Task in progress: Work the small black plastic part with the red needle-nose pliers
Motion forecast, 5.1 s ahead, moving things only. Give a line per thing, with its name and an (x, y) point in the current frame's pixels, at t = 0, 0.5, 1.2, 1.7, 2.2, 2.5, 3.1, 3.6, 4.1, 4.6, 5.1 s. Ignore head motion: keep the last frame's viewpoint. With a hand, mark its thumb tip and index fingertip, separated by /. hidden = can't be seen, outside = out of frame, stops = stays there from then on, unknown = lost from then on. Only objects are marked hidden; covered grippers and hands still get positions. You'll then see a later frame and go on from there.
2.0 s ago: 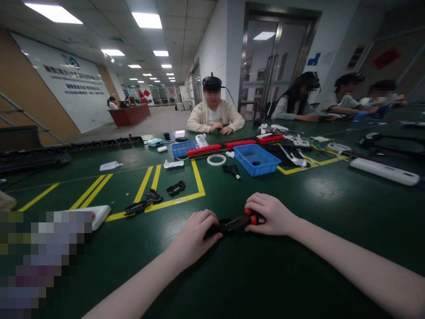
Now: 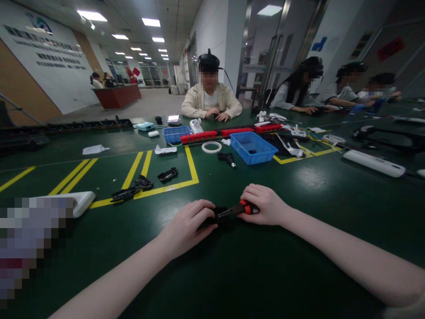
left hand: (212, 225)/(214, 218) (213, 224)/(219, 207) (214, 225)/(220, 211) (213, 225)/(218, 215) (213, 226)/(217, 218) (213, 226)/(217, 218) (213, 226)/(217, 217) (213, 226)/(217, 217) (214, 226)/(216, 219) stops

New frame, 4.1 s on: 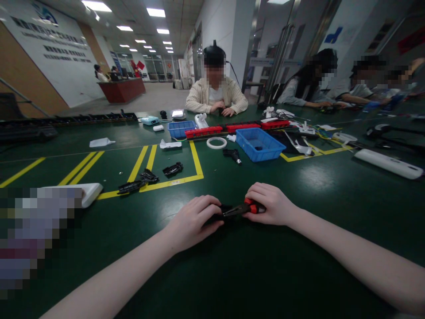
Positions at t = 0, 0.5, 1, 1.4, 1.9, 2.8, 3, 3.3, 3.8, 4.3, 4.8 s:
small black plastic part: (219, 214) (218, 213) (219, 214) (219, 215) (218, 218) (219, 216) (218, 214) (217, 213) (217, 212) (212, 207) (213, 206)
left hand: (219, 221)/(221, 215) (218, 222)/(220, 216) (219, 222)/(220, 216) (220, 223)/(221, 217) (220, 222)/(229, 210) (220, 221)/(226, 210) (219, 219)/(224, 209) (218, 219)/(222, 211) (215, 220)/(217, 214) (215, 214)/(212, 211) (209, 213)/(209, 212)
right hand: (244, 214)/(247, 204) (246, 212)/(248, 202) (245, 215)/(246, 204) (244, 215)/(248, 205) (244, 215)/(247, 206) (244, 215)/(248, 206) (244, 215)/(249, 208) (242, 217)/(249, 209) (244, 215)/(247, 202) (250, 203)/(248, 192) (251, 208)/(248, 190)

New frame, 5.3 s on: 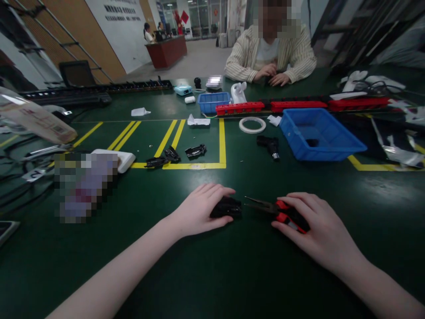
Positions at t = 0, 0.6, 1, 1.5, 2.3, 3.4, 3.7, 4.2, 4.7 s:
red needle-nose pliers: (280, 212) (267, 209) (286, 209) (290, 211) (289, 222) stops
small black plastic part: (226, 208) (223, 206) (237, 207) (244, 219) (245, 224) stops
left hand: (231, 219)/(233, 198) (233, 217)/(227, 200) (248, 213)/(239, 203) (259, 232)/(249, 213) (259, 239)/(251, 215) (262, 244)/(248, 221) stops
right hand: (275, 222)/(279, 202) (264, 221)/(263, 201) (283, 218)/(280, 198) (290, 219)/(284, 200) (287, 230)/(284, 214) (284, 229)/(282, 213) (286, 226)/(283, 211) stops

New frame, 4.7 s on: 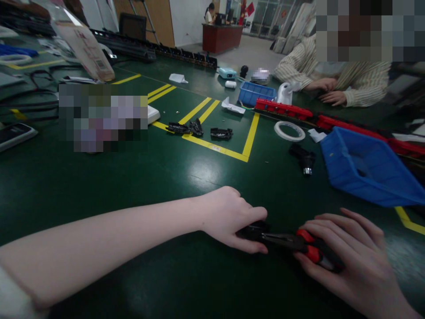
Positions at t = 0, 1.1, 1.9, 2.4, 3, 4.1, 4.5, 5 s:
red needle-nose pliers: (305, 245) (305, 244) (307, 242) (300, 244) (312, 219) (294, 223) (288, 214) (294, 211)
left hand: (265, 256)/(254, 225) (264, 256)/(255, 226) (264, 254)/(257, 225) (263, 256)/(258, 226) (263, 255)/(258, 226) (262, 253)/(259, 226) (262, 253)/(257, 225) (267, 246)/(260, 220)
right hand: (300, 248)/(303, 232) (299, 247)/(302, 232) (301, 243)/(304, 230) (297, 245)/(299, 232) (305, 228)/(312, 212) (322, 239)/(319, 238) (302, 233)/(308, 202) (308, 233)/(334, 192)

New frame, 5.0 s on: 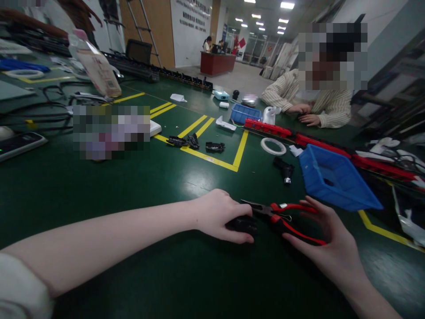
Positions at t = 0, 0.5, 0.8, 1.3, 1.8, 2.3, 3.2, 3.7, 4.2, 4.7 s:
red needle-nose pliers: (276, 214) (292, 212) (301, 219) (285, 216) (300, 227) (326, 248) (307, 257) (306, 255) (307, 259) (301, 255)
small black plastic part: (242, 224) (241, 204) (243, 211) (243, 213) (241, 218) (241, 220) (241, 228) stops
left hand: (251, 243)/(246, 221) (254, 218)/(246, 204) (254, 227)/(247, 210) (254, 231)/(245, 211) (253, 235)/(243, 220) (252, 238)/(245, 222) (251, 248)/(245, 227) stops
right hand: (286, 232)/(305, 197) (321, 215)/(331, 198) (346, 220)/(328, 205) (296, 241)/(337, 205) (316, 250)/(337, 229) (358, 274)/(357, 248) (338, 283)/(333, 243) (354, 270)/(334, 247) (339, 289)/(345, 250) (340, 279)/(336, 247)

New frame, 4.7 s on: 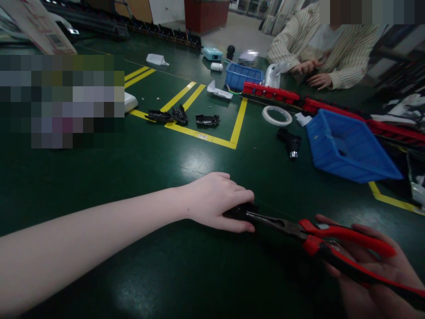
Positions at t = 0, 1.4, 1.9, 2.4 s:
red needle-nose pliers: (310, 236) (307, 236) (299, 239) (296, 238)
left hand: (254, 233)/(246, 211) (248, 234)/(245, 213) (245, 232)/(247, 213) (244, 232)/(246, 213)
right hand: (359, 264)/(352, 227) (352, 268)/(342, 226) (339, 264)/(329, 221) (355, 262)/(326, 226)

